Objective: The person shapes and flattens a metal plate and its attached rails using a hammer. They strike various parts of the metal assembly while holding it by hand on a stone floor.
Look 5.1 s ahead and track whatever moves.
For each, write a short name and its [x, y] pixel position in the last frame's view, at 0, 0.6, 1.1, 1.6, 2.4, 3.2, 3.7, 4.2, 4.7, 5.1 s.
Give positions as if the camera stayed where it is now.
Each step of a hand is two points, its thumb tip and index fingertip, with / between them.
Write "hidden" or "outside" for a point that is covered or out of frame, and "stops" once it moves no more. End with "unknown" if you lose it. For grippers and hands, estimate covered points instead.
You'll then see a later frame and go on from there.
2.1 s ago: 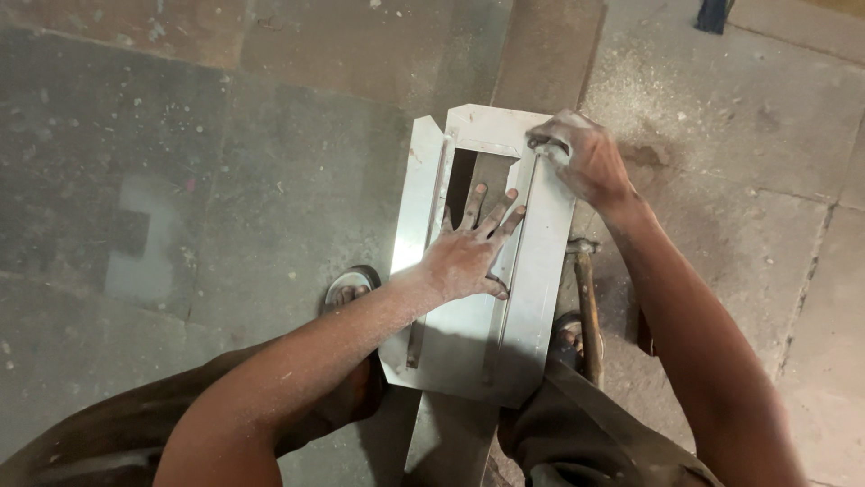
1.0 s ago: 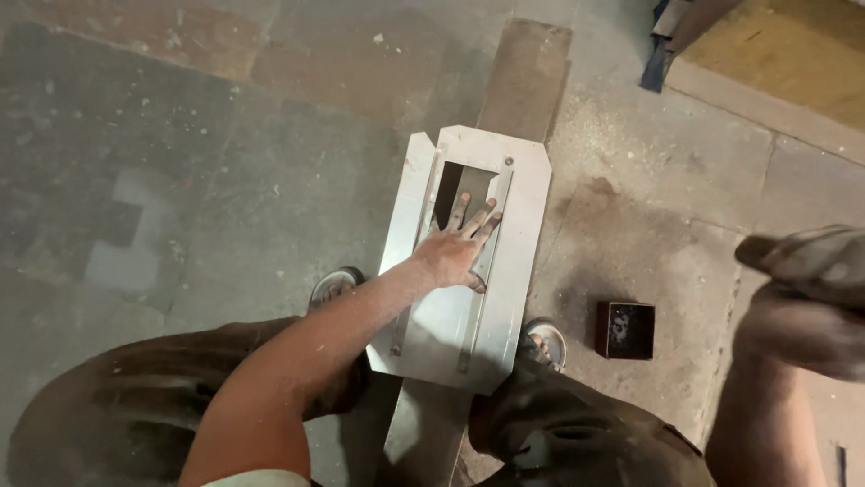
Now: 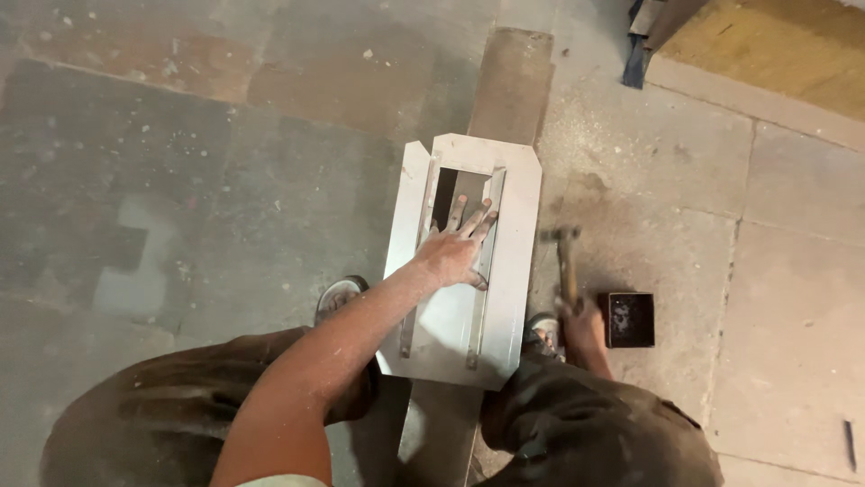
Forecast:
ball-peen hammer with wooden handle: [568, 275] [555, 295] [555, 295] [555, 295] [555, 295] [555, 295] [555, 295] [604, 208] [538, 205] [593, 149]
small metal nut: hidden hidden hidden hidden [553, 169] [509, 169] [512, 177] stops
left hand: [482, 295]/[492, 212] [462, 317]/[473, 238] [449, 295]/[478, 252] [473, 326]/[483, 258] [492, 298]/[503, 219] [495, 296]/[503, 218] [498, 296]/[504, 217] [499, 297]/[505, 222] [497, 299]/[501, 229] [492, 297]/[500, 229]
right hand: [557, 302]/[569, 305] [611, 154]/[617, 137] [599, 112]/[601, 100] [583, 309]/[573, 309] [560, 172]/[554, 166] [507, 176]/[511, 168] [557, 299]/[582, 288] [624, 255]/[641, 221] [546, 245]/[559, 216] [577, 193]/[591, 187]

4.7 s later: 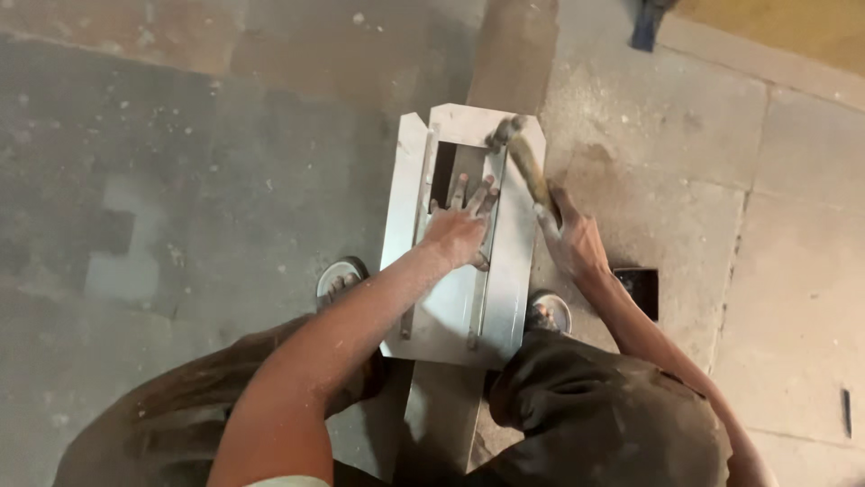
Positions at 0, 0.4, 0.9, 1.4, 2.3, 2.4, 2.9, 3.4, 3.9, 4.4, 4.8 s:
ball-peen hammer with wooden handle: [530, 173] [589, 111] [510, 98] [587, 166] [711, 246] [687, 241] [533, 346] [495, 361] [514, 341] [484, 351] [497, 342]
narrow metal rail: [487, 245] [487, 245] [487, 245] [478, 302] [383, 334] [395, 348] [396, 381] [431, 402] [431, 396] [433, 404] [433, 388]
small metal nut: [502, 143] [502, 143] [496, 143] [515, 220] stops
left hand: [488, 272]/[491, 199] [482, 270]/[490, 198] [484, 274]/[494, 192] [486, 281]/[484, 261] [434, 323]/[415, 316] [428, 335]/[410, 338] [428, 366]/[421, 375] [443, 384]/[437, 391] [444, 373]/[437, 388] [452, 377]/[441, 395] [451, 364]/[440, 380]
right hand: [538, 215]/[552, 184] [570, 159]/[585, 152] [504, 139]/[522, 125] [578, 208]/[595, 204] [666, 238]/[681, 237] [662, 266]/[683, 260] [529, 390]/[549, 371] [506, 387]/[522, 368] [508, 378]/[524, 358] [496, 374]/[518, 349] [499, 381]/[522, 357]

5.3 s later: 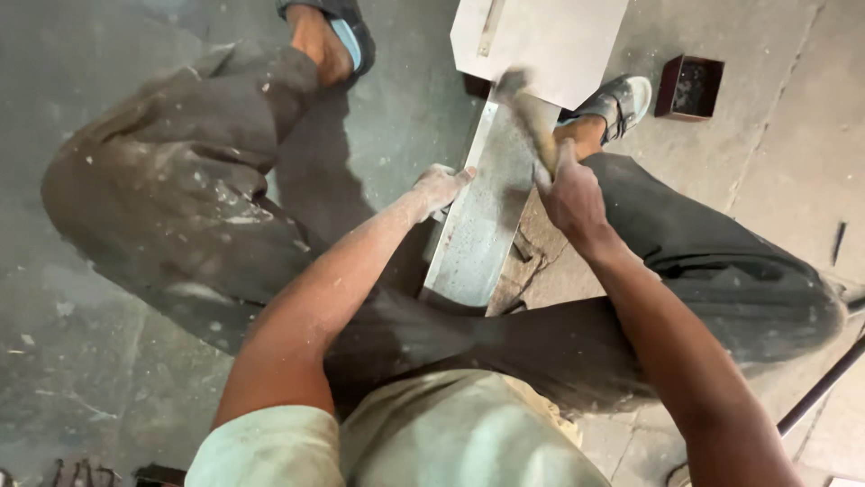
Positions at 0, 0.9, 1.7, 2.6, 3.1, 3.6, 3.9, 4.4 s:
ball-peen hammer with wooden handle: [538, 133] [620, 91] [676, 61] outside outside outside outside outside
metal plate with rectangular cutout: [543, 16] [543, 16] [543, 16] [543, 16] outside outside outside outside
narrow metal rail: [458, 189] [484, 167] [523, 217] [438, 177] stops
left hand: [473, 178]/[458, 200] [498, 143]/[495, 152] [535, 142]/[513, 138] outside outside outside outside outside
right hand: [537, 173]/[569, 151] [594, 119]/[622, 103] [649, 105]/[679, 100] outside outside outside outside outside

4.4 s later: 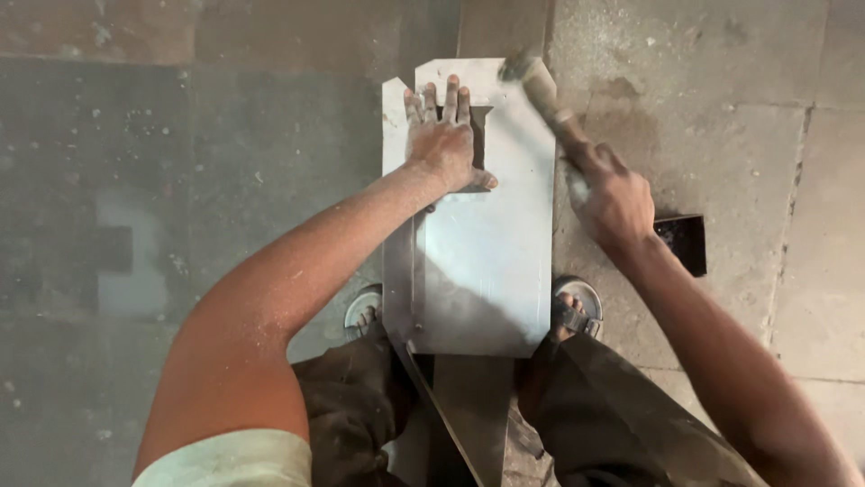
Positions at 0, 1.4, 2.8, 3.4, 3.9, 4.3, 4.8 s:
ball-peen hammer with wooden handle: [560, 122] [622, 300] stops
metal plate with rectangular cutout: [469, 211] [469, 211] [478, 270] [470, 242] [478, 244] stops
narrow metal rail: [442, 417] [442, 417] [442, 417] [442, 417] [442, 417] [457, 440] [534, 274]
left hand: [492, 192]/[458, 87] [494, 282]/[487, 181] [497, 258]/[477, 155] [494, 233]/[485, 137] [506, 223]/[498, 128] [521, 230]/[505, 151] [515, 250]/[512, 131]
right hand: [564, 166]/[572, 111] [669, 265]/[674, 253] [564, 160]/[559, 162] [550, 138]/[546, 144] [529, 303]/[544, 297] [479, 442]/[484, 420] [544, 245]/[553, 212]

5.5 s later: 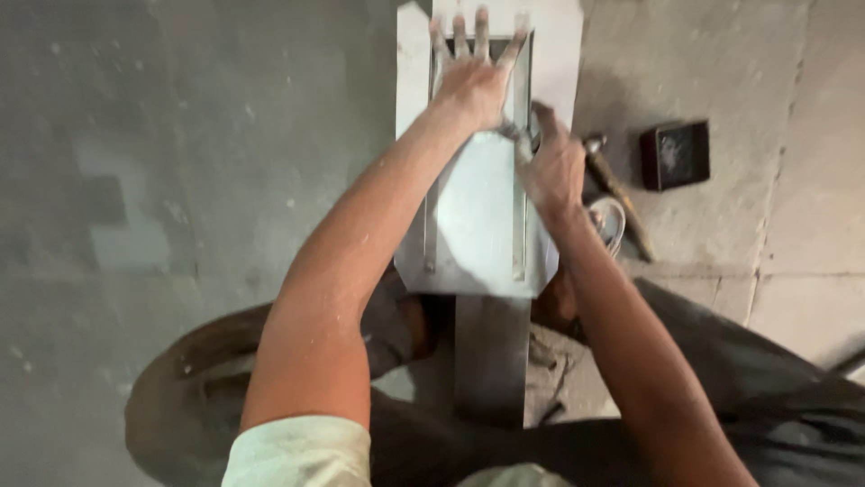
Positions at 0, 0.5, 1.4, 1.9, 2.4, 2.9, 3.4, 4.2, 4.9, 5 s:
ball-peen hammer with wooden handle: [618, 196] [618, 196] [618, 196] [618, 196] [618, 196] [619, 184] [579, 51] [607, 18] [568, 63] [601, 60]
left hand: [520, 149]/[524, 30] [509, 142]/[517, 28] [492, 126]/[518, 86] [490, 126]/[515, 88] [488, 109]/[508, 83] [477, 162]/[509, 104] [459, 153]/[503, 112] [461, 158]/[503, 119] [462, 154]/[506, 111] [461, 154]/[506, 111]
right hand: [522, 134]/[536, 100] [508, 170]/[532, 119] [510, 175]/[529, 124] [506, 177]/[526, 126] [550, 147]/[556, 121] [617, 202]/[632, 192] [592, 100]/[606, 32] [606, 72]/[622, 11] [590, 97]/[590, 38] [599, 103]/[613, 42]

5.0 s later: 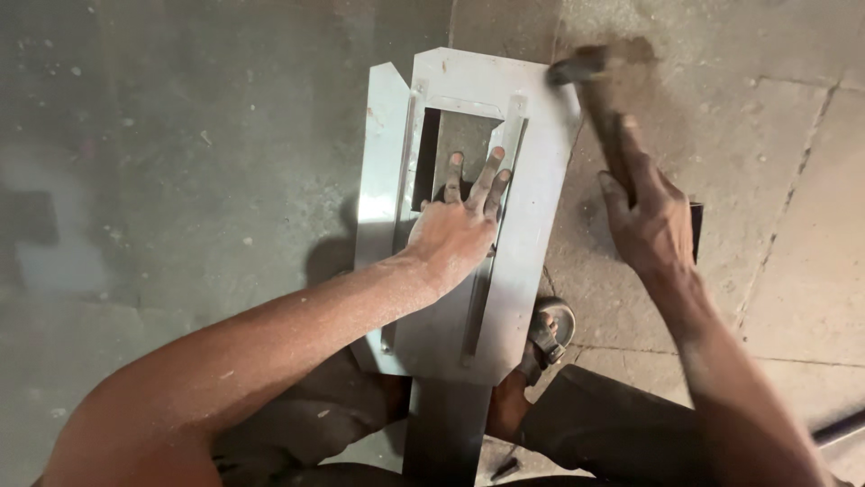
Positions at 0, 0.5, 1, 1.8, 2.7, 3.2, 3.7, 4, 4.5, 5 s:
ball-peen hammer with wooden handle: [615, 133] [598, 238] [598, 238] [598, 238] [663, 169] [622, 141] outside [595, 102] outside outside
left hand: [442, 217]/[499, 172] [496, 232]/[517, 156] [499, 239]/[522, 158] [493, 226]/[522, 147] [504, 225]/[526, 138] [493, 185]/[511, 159] [503, 225]/[523, 141] [507, 225]/[527, 144] [511, 229]/[532, 146] [514, 229]/[514, 170]
right hand: [604, 178]/[632, 117] [598, 252]/[606, 225] [524, 268]/[521, 241] [585, 86]/[582, 66] [660, 243]/[666, 243] [610, 187]/[639, 183] outside [587, 160]/[611, 144] outside [762, 162]/[793, 150]

